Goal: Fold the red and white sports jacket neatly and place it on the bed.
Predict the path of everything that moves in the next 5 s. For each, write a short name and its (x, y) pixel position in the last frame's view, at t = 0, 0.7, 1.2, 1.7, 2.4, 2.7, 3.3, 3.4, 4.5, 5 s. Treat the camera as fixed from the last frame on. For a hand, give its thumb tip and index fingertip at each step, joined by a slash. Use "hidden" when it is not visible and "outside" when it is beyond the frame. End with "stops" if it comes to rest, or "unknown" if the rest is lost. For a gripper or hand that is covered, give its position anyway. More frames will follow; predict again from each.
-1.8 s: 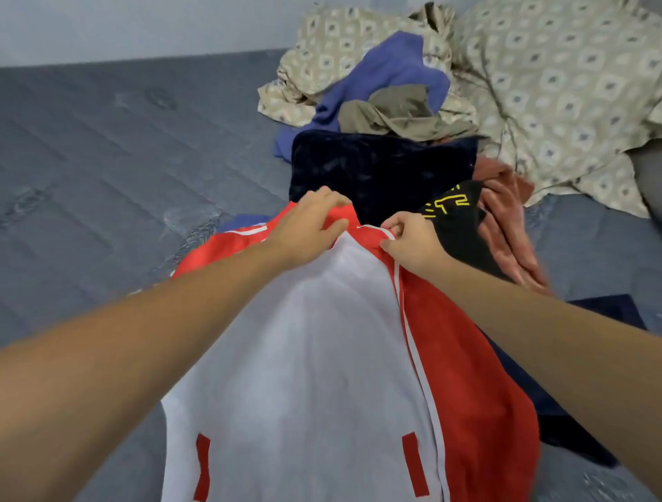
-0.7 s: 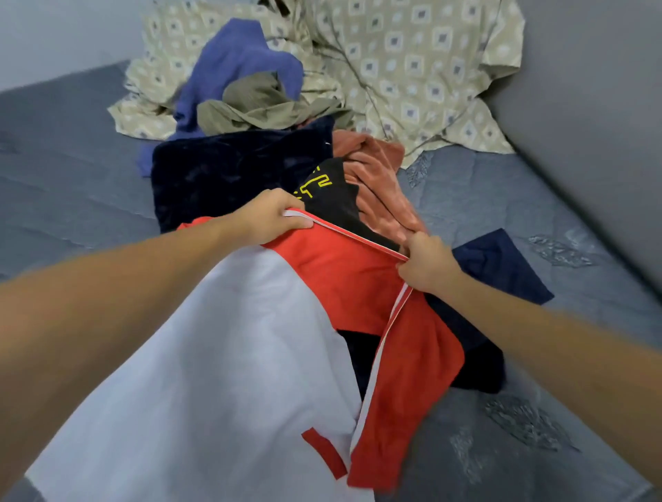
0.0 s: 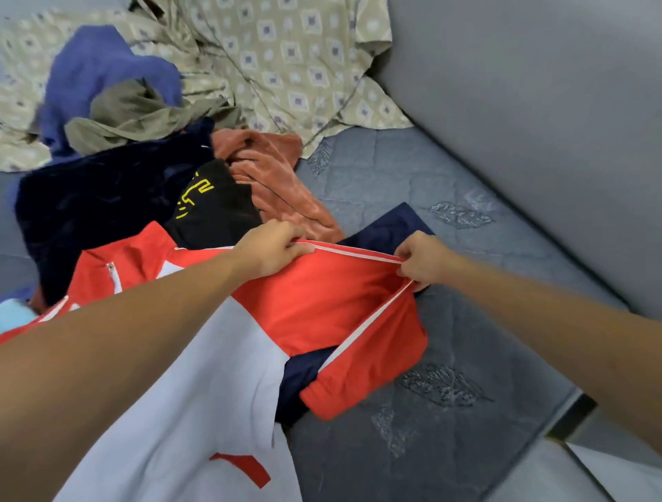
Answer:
red and white sports jacket: (197, 383) (233, 387) (246, 389) (212, 388) (78, 479) (52, 497) outside outside outside outside
left hand: (311, 246)/(296, 252) (372, 265)/(336, 262) (387, 262)/(357, 264) (337, 242)/(322, 229) outside outside outside outside outside outside
right hand: (412, 268)/(401, 277) (491, 302)/(477, 299) (517, 317)/(504, 310) (372, 280)/(371, 249) outside outside outside outside outside outside

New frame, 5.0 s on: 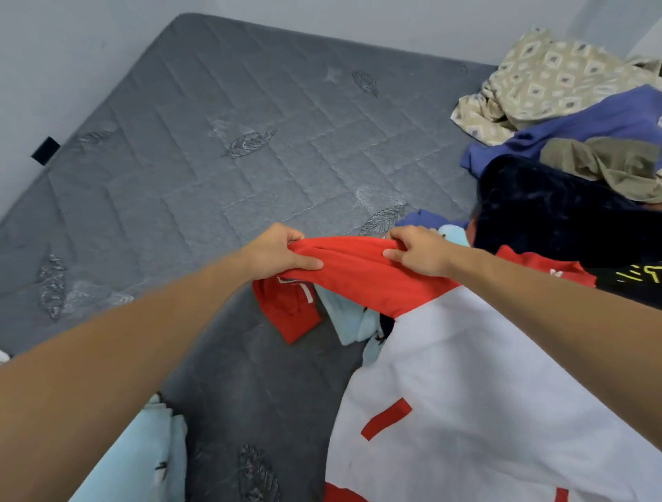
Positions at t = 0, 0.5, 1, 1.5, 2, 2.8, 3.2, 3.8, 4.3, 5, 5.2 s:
red and white sports jacket: (491, 393) (455, 378) (426, 360) (407, 358) (441, 376) (441, 373) (451, 373) (457, 373) stops
left hand: (320, 268)/(306, 263) (270, 268)/(264, 268) (240, 243)/(221, 238) (191, 241)/(178, 241) (277, 234)/(278, 223) (486, 266)/(464, 254) (468, 255)/(448, 254) (461, 238)/(468, 234) (446, 243)/(464, 242) (460, 243)/(459, 218) (458, 241)/(456, 228)
right hand: (383, 251)/(393, 251) (306, 243)/(302, 239) (255, 239)/(264, 239) (243, 229)/(246, 230) (308, 243)/(314, 229) (539, 283)/(544, 266) (544, 274)/(542, 278) (557, 269)/(548, 265) (565, 282)/(552, 272) (557, 268)/(559, 260) (565, 269)/(566, 265)

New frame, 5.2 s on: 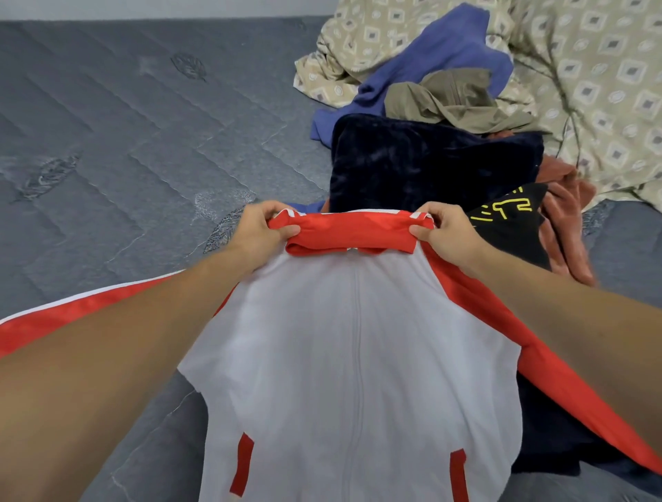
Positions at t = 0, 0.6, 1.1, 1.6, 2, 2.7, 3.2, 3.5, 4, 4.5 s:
red and white sports jacket: (357, 362) (356, 355) (357, 370) (357, 370) (357, 370) (303, 308) (293, 310) (323, 324) (366, 370) (374, 349)
left hand: (295, 233)/(292, 218) (303, 210)/(301, 208) (321, 267)/(330, 249) (273, 270)/(278, 243) (125, 311)/(125, 280) outside outside (33, 328)/(21, 291) (408, 271)/(391, 212) outside
right hand: (414, 231)/(412, 227) (403, 212)/(402, 207) (369, 270)/(355, 247) (319, 266)/(316, 235) (192, 307)/(193, 265) (12, 377)/(12, 334) outside (52, 303)/(32, 308) (411, 234)/(392, 231) outside

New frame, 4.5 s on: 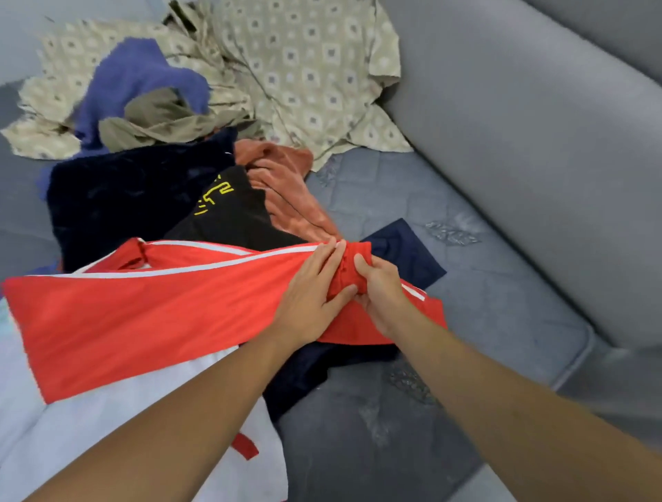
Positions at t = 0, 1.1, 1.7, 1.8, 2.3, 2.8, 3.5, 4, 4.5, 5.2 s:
red and white sports jacket: (155, 367) (173, 356) (191, 344) (191, 336) (202, 359) (175, 370) (153, 392) (153, 392) (130, 445) (164, 430)
left hand: (353, 285)/(341, 241) (374, 312)/(380, 280) (304, 277)/(289, 276) (313, 274)/(300, 275) (284, 267)/(267, 267) (154, 252)/(147, 256) (152, 309)/(143, 276) outside/(66, 496) outside outside
right hand: (353, 258)/(341, 254) (406, 312)/(398, 285) (399, 290)/(403, 294) (408, 290)/(413, 295) (327, 280)/(326, 268) (202, 255)/(212, 255) (186, 302)/(182, 274) (134, 488)/(112, 441) outside outside

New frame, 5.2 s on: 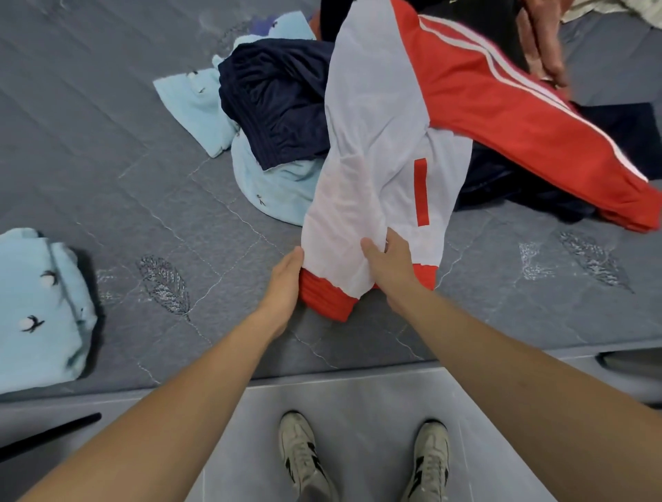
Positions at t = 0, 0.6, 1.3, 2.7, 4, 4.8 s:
red and white sports jacket: (393, 145) (409, 150) (396, 169) (396, 170) (427, 141) (481, 154)
left hand: (301, 250)/(319, 256) (332, 268)/(338, 291) (346, 318)/(335, 314) (378, 188)/(361, 179) (589, 200)/(591, 161) (635, 224)/(637, 186)
right hand: (365, 238)/(366, 225) (444, 252)/(448, 257) (423, 287)/(431, 294) (437, 191)/(443, 198) (600, 169)/(613, 147) (659, 195)/(660, 184)

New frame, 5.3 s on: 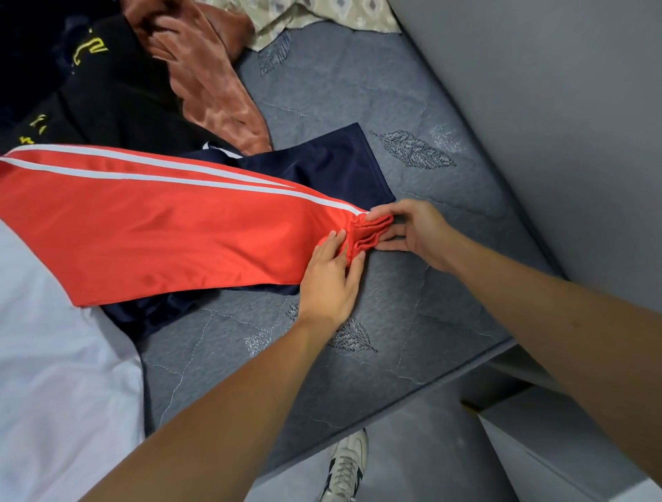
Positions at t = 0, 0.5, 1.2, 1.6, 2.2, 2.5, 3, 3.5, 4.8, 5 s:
red and white sports jacket: (72, 311) (32, 299) (21, 308) outside (12, 316) outside outside (22, 343) (22, 381) (33, 404)
left hand: (358, 253)/(352, 240) (326, 236)/(318, 232) (104, 227)/(82, 234) (183, 291)/(178, 242) (234, 268)/(212, 227) (198, 264)/(166, 227) outside outside outside outside
right hand: (382, 216)/(368, 222) (355, 220)/(332, 205) (161, 186)/(167, 188) (191, 197)/(230, 161) (217, 173)/(227, 174) (161, 153)/(179, 157) outside outside outside outside

